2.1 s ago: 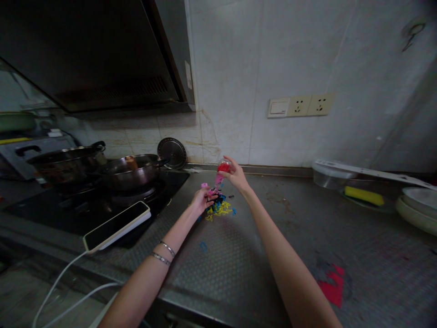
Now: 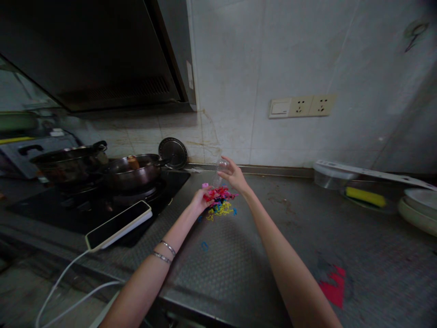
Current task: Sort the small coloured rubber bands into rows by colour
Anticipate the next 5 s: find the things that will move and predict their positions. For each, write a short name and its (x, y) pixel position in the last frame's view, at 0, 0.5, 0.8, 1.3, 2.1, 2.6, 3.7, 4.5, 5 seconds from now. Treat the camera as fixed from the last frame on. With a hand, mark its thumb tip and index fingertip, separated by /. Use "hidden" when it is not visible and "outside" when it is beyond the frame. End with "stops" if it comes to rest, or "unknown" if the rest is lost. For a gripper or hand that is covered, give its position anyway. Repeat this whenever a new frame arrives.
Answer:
small clear bottle: (222, 171) (224, 171) (228, 168) (230, 171) (225, 169) (216, 172) (214, 172) stops
pink bottle cap: (206, 186) (206, 186) (206, 186) (206, 186) (205, 163) (206, 160) (210, 159) (208, 163) (210, 163)
pile of coloured rubber bands: (220, 202) (220, 202) (220, 202) (220, 202) (220, 202) (220, 202) (220, 202) (220, 202) (219, 192)
left hand: (211, 196)/(213, 187) (209, 186)/(212, 185) (214, 192)/(215, 188) (204, 185)/(201, 179) (208, 164)/(208, 162) (207, 161)/(207, 160) (214, 166)/(215, 161) (211, 174)/(210, 172) (213, 176)/(212, 172)
right hand: (219, 174)/(222, 157) (224, 168)/(229, 155) (230, 165)/(236, 154) (235, 167)/(242, 163) (229, 174)/(229, 175) (220, 178)/(223, 175) (214, 180)/(216, 176) (223, 187)/(227, 183) (208, 199)/(209, 191)

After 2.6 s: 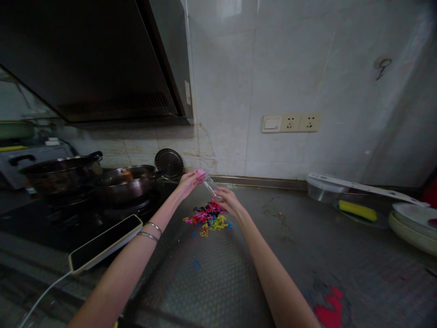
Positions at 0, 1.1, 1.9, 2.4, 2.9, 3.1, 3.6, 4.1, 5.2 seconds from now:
left hand: (202, 175)/(202, 173) (208, 180)/(210, 174) (206, 187)/(205, 184) (208, 188)/(208, 184) (202, 189)/(199, 183) (199, 199)/(200, 192) (212, 219)/(214, 210) (203, 199)/(207, 195) (204, 218)/(208, 213)
right hand: (215, 192)/(218, 188) (209, 194)/(211, 189) (219, 200)/(223, 196) (202, 213)/(204, 204) (203, 219)/(203, 211) (211, 211)/(206, 206) (216, 189)/(216, 198) (207, 194)/(207, 190) (216, 220)/(213, 215)

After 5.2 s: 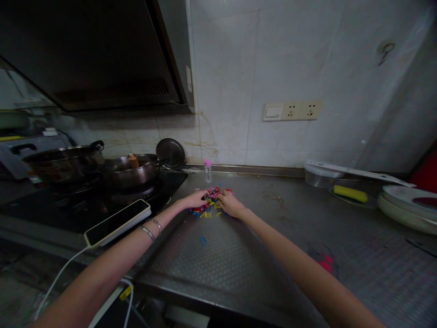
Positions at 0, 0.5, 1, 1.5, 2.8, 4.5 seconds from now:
small clear bottle: (208, 173) (208, 173) (208, 173) (208, 173) (213, 168) (229, 173)
pink bottle cap: (208, 163) (208, 163) (208, 163) (208, 163) (213, 158) (230, 161)
left hand: (207, 202)/(211, 198) (190, 187)/(190, 182) (194, 191)/(195, 186) (219, 202)/(220, 203) (216, 174)/(215, 170) (211, 175)/(210, 180)
right hand: (219, 204)/(215, 199) (217, 180)/(218, 187) (215, 192)/(212, 189) (230, 204)/(227, 204) (224, 172)/(226, 166) (229, 172)/(230, 167)

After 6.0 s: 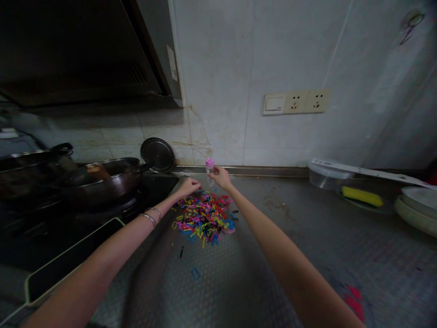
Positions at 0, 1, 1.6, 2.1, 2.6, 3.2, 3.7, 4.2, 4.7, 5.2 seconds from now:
small clear bottle: (211, 175) (204, 178) stops
pink bottle cap: (210, 163) (202, 167) stops
pile of coloured rubber bands: (205, 217) (205, 217) (205, 217) (205, 217) (203, 224) (195, 227) (192, 233) (198, 234) (202, 236) (206, 239)
right hand: (210, 175)/(211, 169) (201, 178)/(205, 171) (202, 184)/(206, 172) (202, 187)/(208, 173) (211, 214)/(209, 212) (208, 209)/(202, 206) (209, 255)/(203, 243) (252, 235)/(245, 226) (246, 229)/(236, 223) (266, 216)/(259, 209)

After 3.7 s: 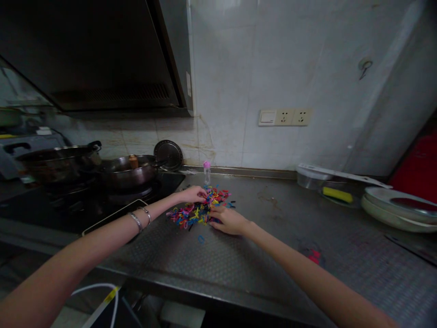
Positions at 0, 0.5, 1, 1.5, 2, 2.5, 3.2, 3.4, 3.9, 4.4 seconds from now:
pile of coloured rubber bands: (199, 209) (203, 210) (207, 210) (210, 211) (205, 209) (205, 209) (205, 209) (205, 209) (205, 205) (204, 206)
left hand: (206, 202)/(208, 201) (211, 197)/(208, 200) (216, 191)/(216, 194) (221, 191)/(224, 187) (252, 220)/(256, 216) (250, 223)/(252, 215) (244, 207)/(248, 207) (221, 187)/(224, 186) (187, 189)/(188, 186) (193, 185)/(197, 186)
right hand: (212, 225)/(207, 218) (244, 214)/(239, 208) (240, 211)/(232, 208) (256, 203)/(251, 198) (273, 214)/(271, 209) (275, 216)/(272, 210) (264, 212)/(263, 205) (248, 206)/(246, 199) (222, 191)/(222, 190) (212, 189)/(209, 191)

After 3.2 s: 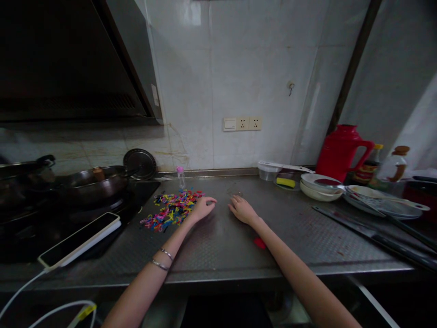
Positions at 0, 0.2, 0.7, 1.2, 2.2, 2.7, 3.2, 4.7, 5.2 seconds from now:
pile of coloured rubber bands: (173, 209) (173, 209) (178, 207) (176, 207) (171, 212) (171, 213) (182, 209) (176, 210) (178, 212)
handful of coloured rubber bands: hidden hidden hidden hidden hidden hidden (225, 183) (232, 197) (232, 197)
left hand: (213, 204)/(217, 203) (192, 189)/(196, 187) (162, 195)/(162, 192) (167, 191)/(171, 191) (164, 202)/(167, 198) (171, 204)/(172, 199) (181, 208)/(183, 201) unknown
right hand: (229, 205)/(230, 200) (216, 202)/(215, 196) (195, 192)/(196, 192) (185, 192)/(183, 194) (175, 211)/(177, 203) (182, 201)/(183, 197) (224, 182)/(225, 181) (185, 209)/(184, 208) (182, 226)/(189, 204)

